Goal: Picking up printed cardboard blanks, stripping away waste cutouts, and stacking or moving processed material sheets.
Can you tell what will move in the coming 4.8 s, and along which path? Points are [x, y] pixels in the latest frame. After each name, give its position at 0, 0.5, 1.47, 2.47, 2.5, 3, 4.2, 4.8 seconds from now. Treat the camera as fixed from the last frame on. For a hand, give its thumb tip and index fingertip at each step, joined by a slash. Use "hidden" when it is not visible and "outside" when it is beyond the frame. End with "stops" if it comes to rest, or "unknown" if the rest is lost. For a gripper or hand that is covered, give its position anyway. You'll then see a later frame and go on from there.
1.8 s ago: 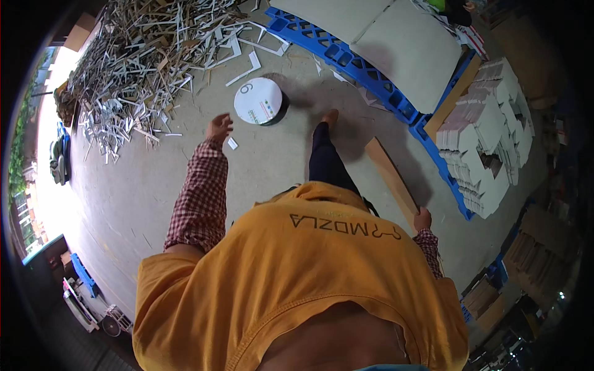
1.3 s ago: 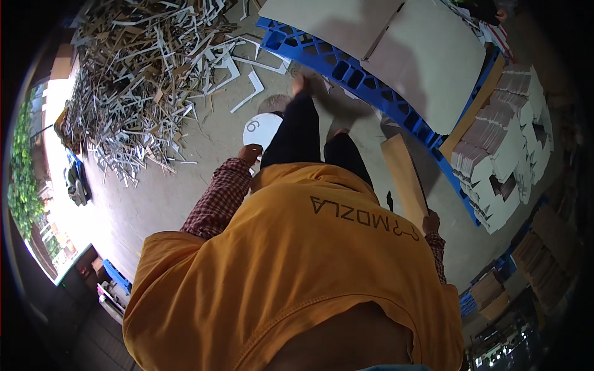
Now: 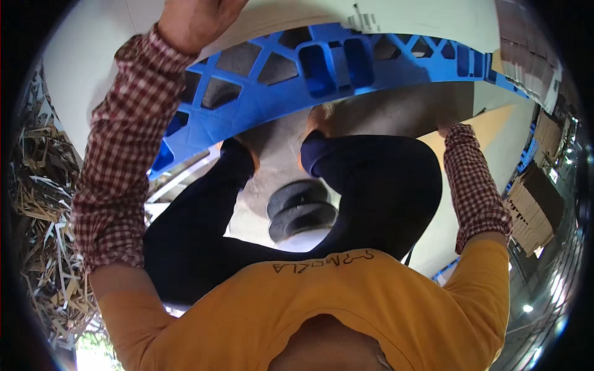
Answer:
brown cardboard sheet: [455, 144] [440, 202] [444, 215] [453, 209] [453, 213] [465, 211] stops
left hand: outside [89, 268]/[63, 242] [138, 279]/[122, 257] [101, 241]/[98, 221] [104, 240]/[101, 220] [107, 231]/[105, 212] [121, 234]/[123, 215] [195, 195]/[186, 161]
right hand: [443, 123]/[442, 118] [434, 126]/[435, 123] [381, 153]/[390, 143] [381, 179]/[372, 182] [388, 179]/[377, 181] [400, 173]/[396, 173] outside outside

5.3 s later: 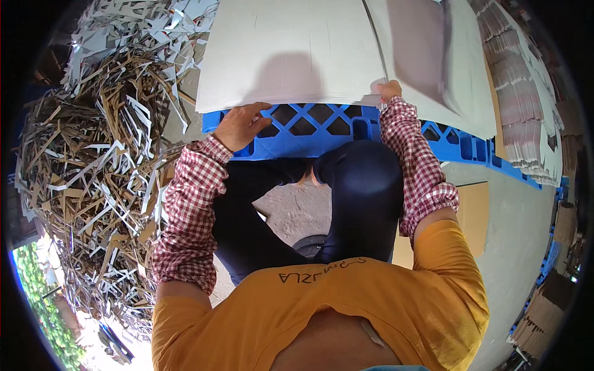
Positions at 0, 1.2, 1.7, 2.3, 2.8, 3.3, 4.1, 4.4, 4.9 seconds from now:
bundle of die-cut cardboard sheets: [292, 48] [303, 8] [277, 84] [270, 96] [270, 96] [256, 94] [255, 81] [278, 96] [275, 92]
white cardboard waste strips: hidden hidden hidden hidden hidden [341, 119] [316, 92] [291, 94] [274, 89]
left hand: [269, 122]/[269, 108] [238, 29]/[243, 30] [241, 129]/[243, 130] [250, 192]/[260, 193] [342, 124]/[346, 111] [337, 136]/[339, 116] [305, 103]/[307, 98] [312, 23]/[298, 12] [287, 37]/[294, 17]
right hand: [377, 83]/[381, 88] [397, 16]/[398, 19] [361, 138]/[360, 144] [357, 104]/[356, 106] [360, 117]/[355, 121] [335, 90]/[324, 86] [304, 115]/[295, 104] [276, 148]/[276, 140] [353, 66]/[356, 64]

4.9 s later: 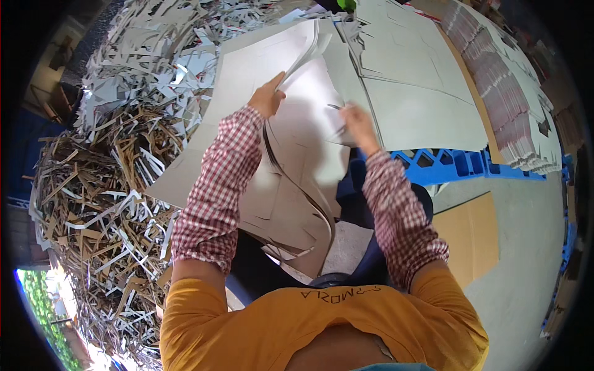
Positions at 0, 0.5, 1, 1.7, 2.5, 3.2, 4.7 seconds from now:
bundle of die-cut cardboard sheets: [274, 148] [230, 152] [220, 205] [220, 205] [220, 205] [227, 155] [225, 139]
red-printed white box blanks: hidden hidden [255, 110] [256, 136] [323, 73] [422, 108] [443, 82]
white cardboard waste strips: [274, 144] [255, 175] [262, 196] [262, 196] [262, 196] [291, 153] [296, 147]
left hand: [279, 95]/[282, 75] [235, 166]/[248, 144] [152, 142]/[132, 134] [214, 140]/[207, 137] [192, 114]/[181, 104] [287, 174]/[294, 158] [306, 207]/[310, 196]
right hand: [341, 113]/[343, 110] [294, 101]/[297, 84] [288, 144]/[276, 127] [281, 174]/[275, 172] [365, 99]/[370, 96] unknown

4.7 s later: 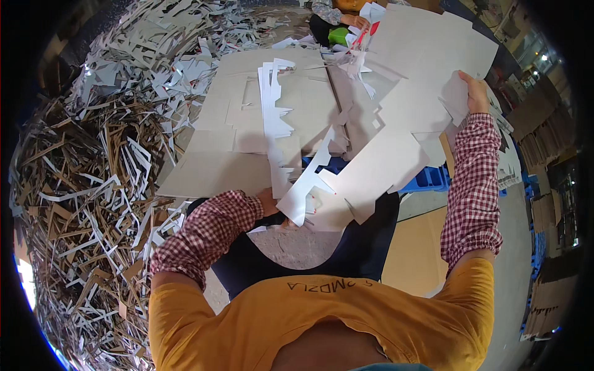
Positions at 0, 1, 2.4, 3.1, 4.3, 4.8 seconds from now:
bundle of die-cut cardboard sheets: [232, 130] [210, 119] [210, 119] [226, 137] [249, 188] [266, 129]
red-printed white box blanks: [408, 107] [362, 47] [468, 248] [441, 242] stops
left hand: [290, 201]/[293, 193] [300, 59]/[303, 62] [456, 123]/[452, 119] [154, 188]/[154, 197] [198, 144]/[192, 145] [215, 128]/[216, 124]
right hand: [459, 72]/[461, 71] [430, 8]/outside [433, 254]/[431, 256] [422, 230]/[419, 229] [303, 259]/[291, 244] [298, 47]/[282, 52]

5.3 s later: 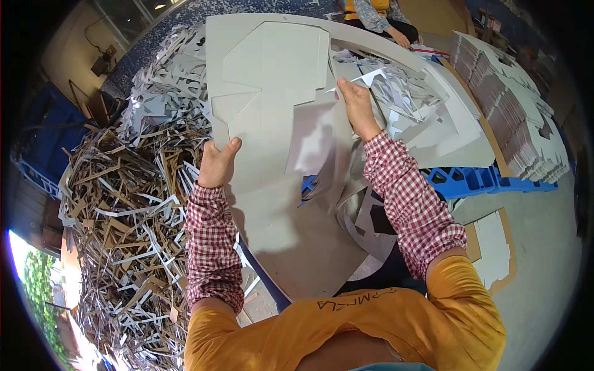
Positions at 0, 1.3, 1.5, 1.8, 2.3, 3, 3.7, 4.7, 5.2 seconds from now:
bundle of die-cut cardboard sheets: [274, 158] [303, 171] [297, 168] [318, 152] [388, 128] [335, 159] [337, 133] [366, 135] [444, 86]
white cardboard waste strips: [362, 209] [362, 209] [312, 181] [212, 130] [246, 202] [233, 176] [249, 196] [288, 188] [319, 186]
left hand: [238, 135]/[241, 139] [279, 150]/[281, 147] [271, 137]/[272, 136] [192, 113]/[207, 110] [160, 183]/[163, 184] [188, 144]/[184, 142] [271, 168]/[274, 165] [310, 174]/[309, 169] [258, 165]/[250, 166]
right hand: [342, 77]/[334, 90] [342, 129]/[343, 119] [309, 167]/[307, 155] [319, 148]/[319, 135] [468, 57]/[461, 56] [384, 52]/[384, 56] [431, 34]/[432, 32] [474, 51]/[474, 51] [489, 65]/[494, 67]

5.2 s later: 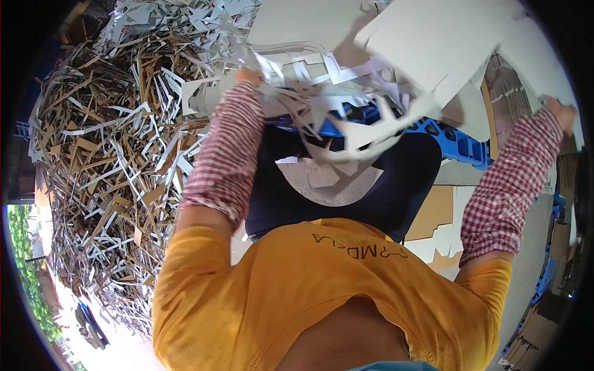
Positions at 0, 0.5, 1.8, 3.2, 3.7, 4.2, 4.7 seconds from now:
bundle of die-cut cardboard sheets: [473, 42] hidden [422, 28] [431, 66] [459, 235] [448, 233] [448, 233]
white cardboard waste strips: [311, 97] [108, 100] [106, 195] hidden hidden hidden hidden
left hand: [244, 74]/[235, 75] [270, 125]/[262, 117] [297, 60]/[300, 69] outside [523, 86]/[531, 70] [261, 33]/[255, 30] [283, 84]/[283, 75]

